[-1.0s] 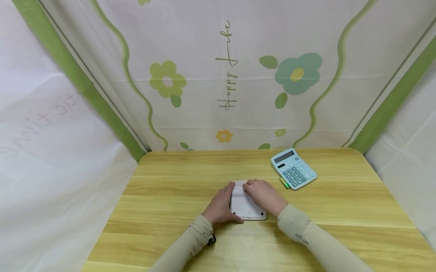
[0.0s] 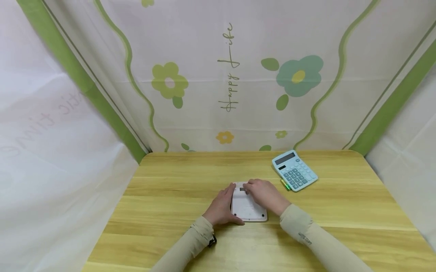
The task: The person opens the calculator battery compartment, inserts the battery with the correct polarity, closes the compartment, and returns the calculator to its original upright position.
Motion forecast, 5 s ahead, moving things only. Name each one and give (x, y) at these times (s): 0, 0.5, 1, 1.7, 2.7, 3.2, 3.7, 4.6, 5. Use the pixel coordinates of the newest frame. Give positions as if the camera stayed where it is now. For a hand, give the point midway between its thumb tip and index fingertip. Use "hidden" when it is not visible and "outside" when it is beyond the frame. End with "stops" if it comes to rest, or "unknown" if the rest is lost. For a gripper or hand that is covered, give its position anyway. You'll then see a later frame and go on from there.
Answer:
green and gold battery: (285, 185) (285, 185) (285, 185) (285, 185) (285, 185) (285, 185) (285, 184) (279, 185) (271, 181)
pale pink battery cover: (245, 186) (244, 185) (245, 185) (269, 185) (280, 202) stops
right hand: (247, 192) (247, 192) (247, 191) (270, 187) (281, 199) (280, 197) (286, 187) (282, 189) (272, 184)

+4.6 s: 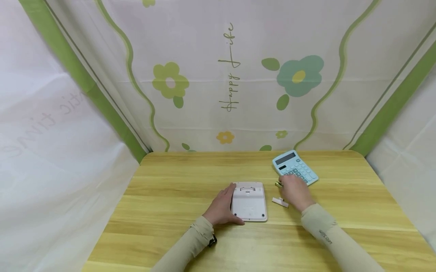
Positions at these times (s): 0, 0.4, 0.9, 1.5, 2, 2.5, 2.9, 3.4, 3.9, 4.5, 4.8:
green and gold battery: (279, 185) (271, 180) (269, 178) (266, 179) (267, 179) (267, 180) (262, 179) (259, 179) (248, 184) (245, 189) (245, 189)
right hand: (282, 189) (273, 184) (268, 182) (265, 182) (266, 177) (265, 177) (260, 184) (256, 185) (245, 188) (243, 191) (243, 194)

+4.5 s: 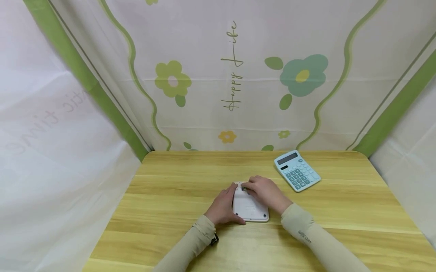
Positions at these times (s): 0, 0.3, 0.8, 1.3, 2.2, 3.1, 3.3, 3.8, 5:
pale pink battery cover: (282, 202) (282, 202) (282, 202) (282, 202) (282, 202) (282, 202) (282, 202) (282, 202) (279, 179)
right hand: (244, 191) (244, 194) (245, 194) (246, 194) (247, 194) (277, 193) (281, 198) (283, 203) (275, 182)

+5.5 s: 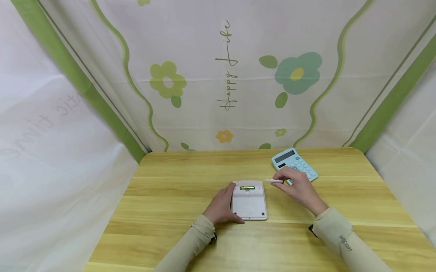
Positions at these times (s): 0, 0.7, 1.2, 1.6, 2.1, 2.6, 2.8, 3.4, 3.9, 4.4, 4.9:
pale pink battery cover: (275, 181) (273, 179) (272, 175) (270, 175) (267, 176) (256, 185) (246, 184) stops
right hand: (274, 184) (272, 178) (275, 173) (271, 181) (269, 181) (251, 189) (245, 190) (244, 192) (246, 194) stops

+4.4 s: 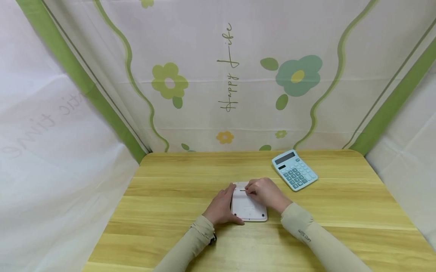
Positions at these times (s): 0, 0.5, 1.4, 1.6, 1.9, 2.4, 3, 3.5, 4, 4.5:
pink calculator: (249, 202) (249, 202) (249, 202) (249, 202) (248, 202) (248, 198) (252, 192) (258, 189) stops
left hand: (241, 204) (240, 204) (241, 204) (240, 204) (240, 203) (240, 198) (248, 192) (255, 194) (257, 199) (253, 200)
right hand: (248, 196) (247, 196) (248, 196) (249, 195) (255, 193) (255, 189) (259, 178) (264, 169) (269, 173) (271, 178)

